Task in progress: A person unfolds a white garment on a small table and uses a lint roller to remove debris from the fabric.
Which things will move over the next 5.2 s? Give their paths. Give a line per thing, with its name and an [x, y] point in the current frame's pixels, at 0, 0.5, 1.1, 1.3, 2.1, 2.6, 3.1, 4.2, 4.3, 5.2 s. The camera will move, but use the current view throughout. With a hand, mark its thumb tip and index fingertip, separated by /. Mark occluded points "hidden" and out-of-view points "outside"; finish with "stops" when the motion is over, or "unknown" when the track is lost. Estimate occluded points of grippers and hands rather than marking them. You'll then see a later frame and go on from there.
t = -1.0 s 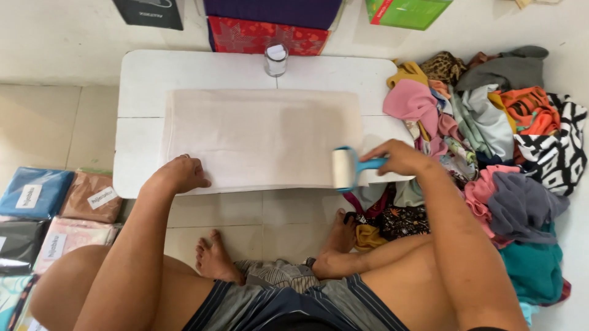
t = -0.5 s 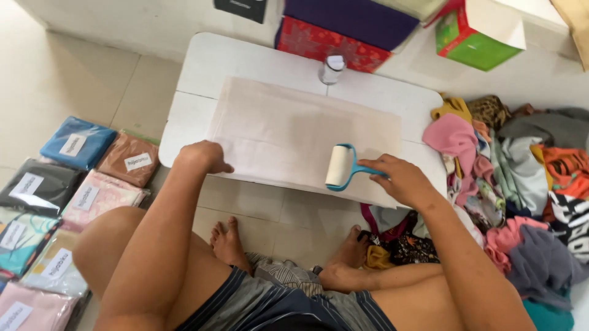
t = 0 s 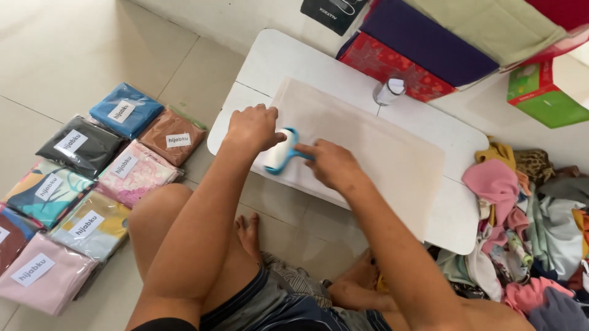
blue lint roller: [285, 151] [339, 175] [374, 152] [329, 126] [332, 108] [300, 94] [432, 150] [445, 148] [443, 155] [441, 162]
left hand: [282, 136]/[272, 119] [279, 135]/[268, 117] [275, 129]/[266, 116] [268, 128]/[264, 117] [276, 137]/[277, 129] [279, 115]/[283, 90] [286, 137]/[284, 117] [301, 148]/[301, 129] stops
right hand: [309, 164]/[294, 148] [363, 187]/[350, 171] [395, 161]/[385, 149] [353, 132]/[338, 119] [356, 115]/[344, 104] [325, 101]/[309, 88] [460, 158]/[447, 147] [443, 169]/[451, 157] [441, 177]/[450, 164] [439, 184]/[447, 169]

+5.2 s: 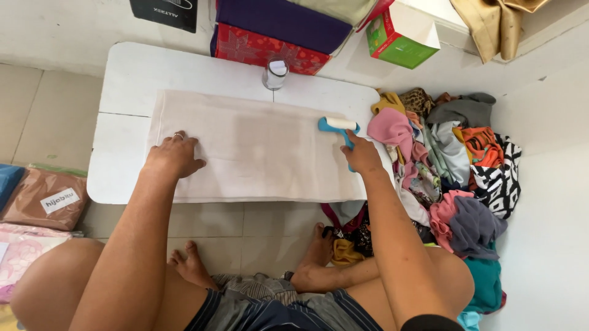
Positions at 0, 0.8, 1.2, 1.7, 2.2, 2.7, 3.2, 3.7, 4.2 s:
blue lint roller: [341, 128] [313, 184] [304, 119] [302, 146] [298, 189] [276, 120] [277, 131] [278, 194] [248, 110]
left hand: [201, 163]/[195, 144] [204, 170]/[198, 149] [199, 169]/[195, 149] [203, 168]/[197, 149] [203, 171]/[197, 155] [200, 168]/[192, 152] [195, 164]/[190, 159] [196, 170]/[188, 160] [177, 181]/[170, 174]
right hand: [344, 148]/[348, 132] [326, 198]/[325, 185] [312, 133]/[313, 120] [305, 169]/[309, 150] [310, 212]/[309, 196] [282, 137]/[286, 127] [281, 150]/[286, 140] [286, 214]/[290, 199] [253, 124]/[261, 114]

